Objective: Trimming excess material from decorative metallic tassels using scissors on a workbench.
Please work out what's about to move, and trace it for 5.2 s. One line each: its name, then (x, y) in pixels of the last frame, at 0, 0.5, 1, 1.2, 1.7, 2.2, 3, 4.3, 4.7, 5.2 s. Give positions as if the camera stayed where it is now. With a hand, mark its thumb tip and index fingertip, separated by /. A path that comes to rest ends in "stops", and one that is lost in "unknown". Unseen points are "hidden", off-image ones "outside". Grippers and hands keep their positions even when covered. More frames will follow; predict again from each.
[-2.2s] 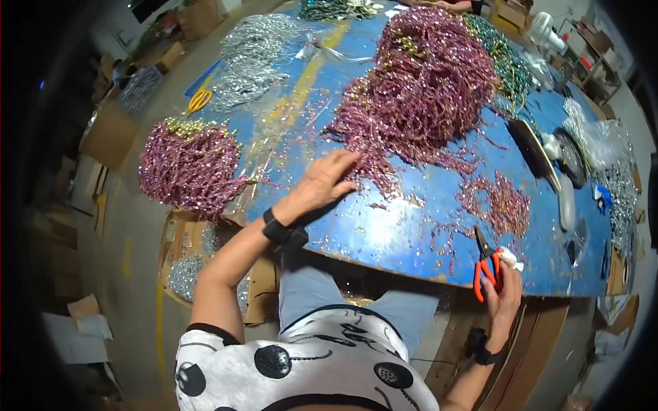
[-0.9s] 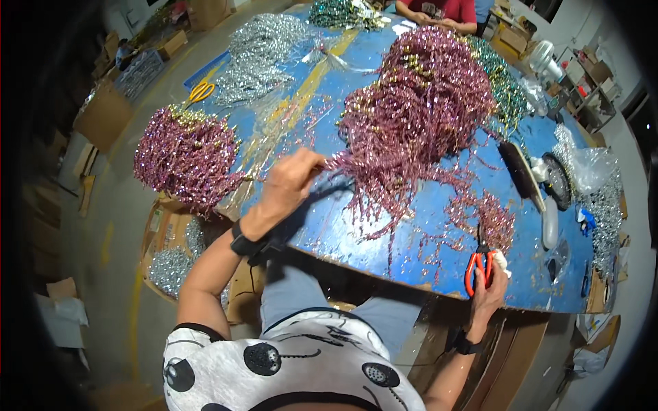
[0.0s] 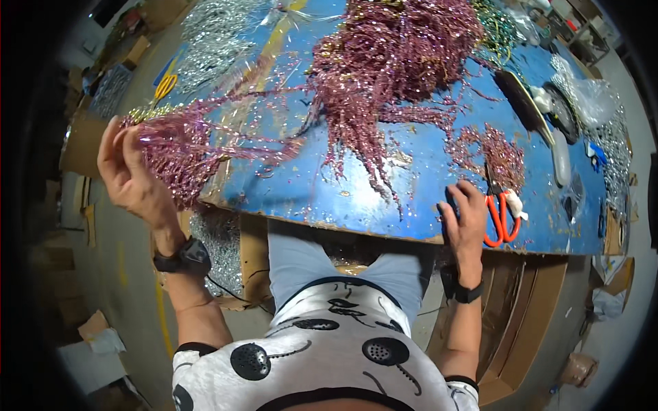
pink metallic tassel: (190, 123) (355, 258) (369, 209) (368, 210) (363, 210) (353, 207) (342, 210) (364, 202) (358, 212) (356, 210)
left hand: (137, 132)/(115, 120) (331, 262)/(338, 241) (309, 201)/(311, 192) (310, 204)/(314, 195) (301, 207)/(305, 201) stops
right hand: (443, 205)/(454, 188) (337, 273)/(327, 227) (442, 230)/(442, 215) (415, 228)/(429, 204) (430, 225)/(426, 212) (398, 221)/(396, 200) (349, 220)/(347, 202) (413, 226)/(423, 198) (413, 210)/(413, 204) (406, 223)/(406, 200)

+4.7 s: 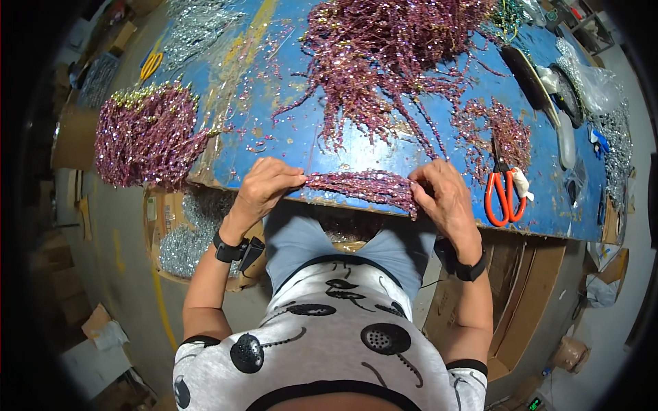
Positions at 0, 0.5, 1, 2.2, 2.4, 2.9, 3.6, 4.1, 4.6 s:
red-handled scissors: (503, 181) (503, 181) (503, 181) (503, 181) (503, 181) (496, 181) (445, 267) (418, 252) (415, 246)
pink metallic tassel: (360, 187) (358, 186) (360, 185) (382, 187) (347, 183) (350, 185) stops
left hand: (295, 185)/(300, 179) (297, 186)/(306, 178) (288, 184)/(298, 178) (373, 198)/(384, 182) (410, 202)/(416, 188) (403, 199)/(408, 191) (403, 197)/(409, 191) (404, 202)/(411, 195) (403, 206)/(412, 200)
right hand: (418, 187)/(419, 179) (410, 200)/(411, 175) (422, 199)/(424, 182) (420, 199)/(422, 185) (421, 199)/(422, 185) (503, 206)/(517, 193) (432, 291)/(434, 261) (404, 272)/(408, 243) (397, 258)/(407, 245)

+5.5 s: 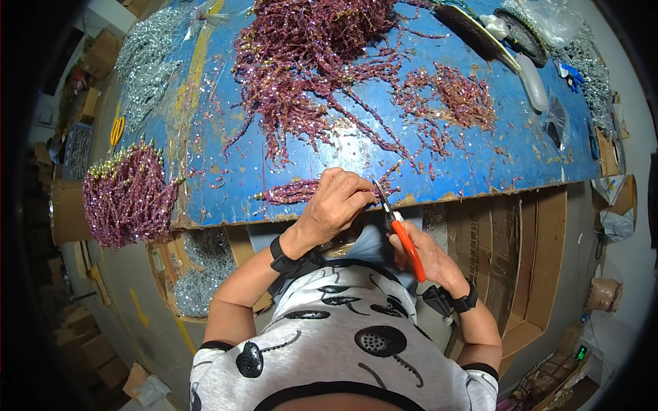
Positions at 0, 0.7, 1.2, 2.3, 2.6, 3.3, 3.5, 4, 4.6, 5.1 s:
red-handled scissors: (399, 230) (413, 231) (411, 235) (389, 236) (388, 238) (385, 237) (384, 237) (384, 239) (390, 243) (382, 242)
pink metallic tassel: (307, 191) (303, 190) (293, 192) (319, 191) (318, 193) (316, 193) stops
left hand: (365, 203)/(370, 196) (364, 197)/(368, 190) (357, 197)/(358, 180) (355, 192)/(354, 175) (356, 192)/(359, 178) (349, 188)/(354, 167) (349, 190)/(354, 167) (347, 193)/(355, 172) (344, 188)/(348, 167) (344, 197)/(351, 175)
right hand: (387, 242)/(395, 239) (406, 239)/(397, 231) (402, 249)/(400, 241) (373, 268)/(391, 227) (376, 261)/(388, 231) (372, 267)/(388, 230) (372, 269)/(387, 232) (383, 254)/(384, 236) (380, 269)/(392, 232) (376, 269)/(389, 235)

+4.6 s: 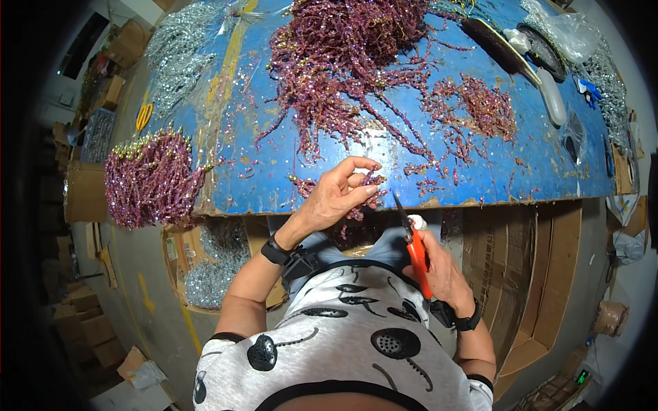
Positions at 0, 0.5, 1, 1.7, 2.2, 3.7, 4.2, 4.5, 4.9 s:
red-handled scissors: (412, 242) (406, 241) (411, 237) (412, 241) (471, 209) (480, 171) stops
pink metallic tassel: (339, 192) (340, 194) (341, 194) (345, 178) (347, 182) (171, 192) hidden hidden hidden
left hand: (372, 187)/(377, 167) (372, 196)/(379, 175) (373, 195)/(381, 174) (364, 173)/(367, 153) (299, 199)/(298, 177) (313, 144)/(313, 129) (350, 226)/(365, 214) (323, 153)/(327, 130) (305, 140)/(302, 126)
right hand: (400, 269)/(414, 234) (396, 269)/(410, 237) (412, 256)/(411, 240) (400, 264)/(406, 237) (463, 224)/(480, 199) (487, 187)/(505, 166) (367, 185)/(374, 152) (367, 173)/(369, 154) (409, 156)/(402, 146)

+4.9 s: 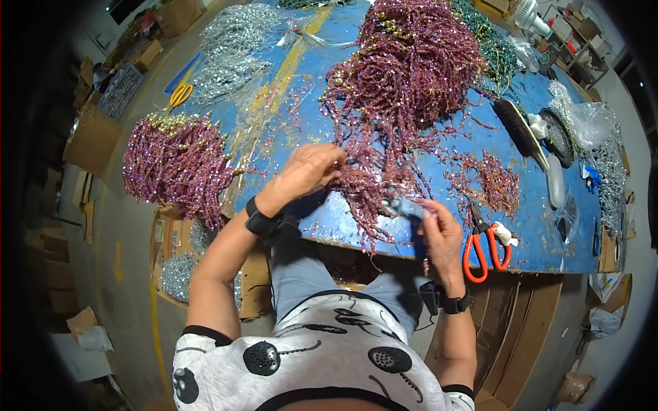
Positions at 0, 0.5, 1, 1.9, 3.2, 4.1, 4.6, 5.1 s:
pink metallic tassel: (360, 180) (356, 176) (360, 146) (200, 127) (325, 151) (320, 146) (326, 155) (297, 144)
pink metallic tassel: hidden hidden hidden (399, 166) (465, 230) (454, 240) (465, 253) (378, 288)
left hand: (339, 176)/(340, 163) (339, 166)/(337, 156) (313, 130)/(318, 119) (123, 135)/(124, 120) (295, 140)/(294, 133) (368, 185)/(378, 173) (325, 135)/(320, 122) (369, 274)/(381, 260)
right hand: (425, 213)/(420, 204) (375, 224)/(381, 193) (372, 212)/(383, 174) (407, 195)/(420, 171) (514, 231)/(505, 208) (494, 230)/(483, 212) (518, 247)/(507, 228) (379, 267)/(357, 268)

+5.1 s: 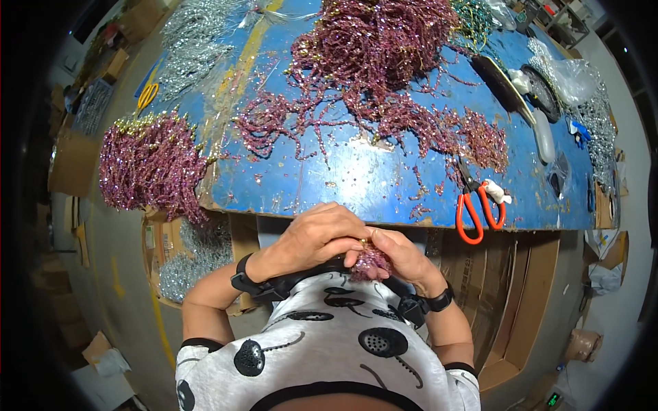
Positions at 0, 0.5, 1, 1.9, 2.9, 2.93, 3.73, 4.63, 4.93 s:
red-handled scissors: (475, 197) (475, 197) (475, 197) (475, 197) (475, 197) (475, 197) (475, 197) (471, 199) (500, 211)
pink metallic tassel: (369, 261) (349, 216) (355, 249) (353, 202) (346, 202) (348, 201) (352, 200) (367, 199) (339, 197)
left hand: (357, 247)/(367, 231) (300, 197)/(302, 183) (333, 247)/(348, 240) (295, 198)/(301, 191) (283, 200)/(289, 195) (284, 200)/(291, 195) (279, 199)/(286, 194) (360, 214)/(368, 194) (390, 208)/(396, 193)
right hand: (366, 239)/(345, 242) (396, 251)/(388, 248) (329, 267)/(325, 213) (404, 214)/(400, 193) (403, 211)/(405, 201) (404, 211)/(406, 202) (436, 209)/(441, 198) (473, 217)/(489, 200) (493, 224)/(504, 212)

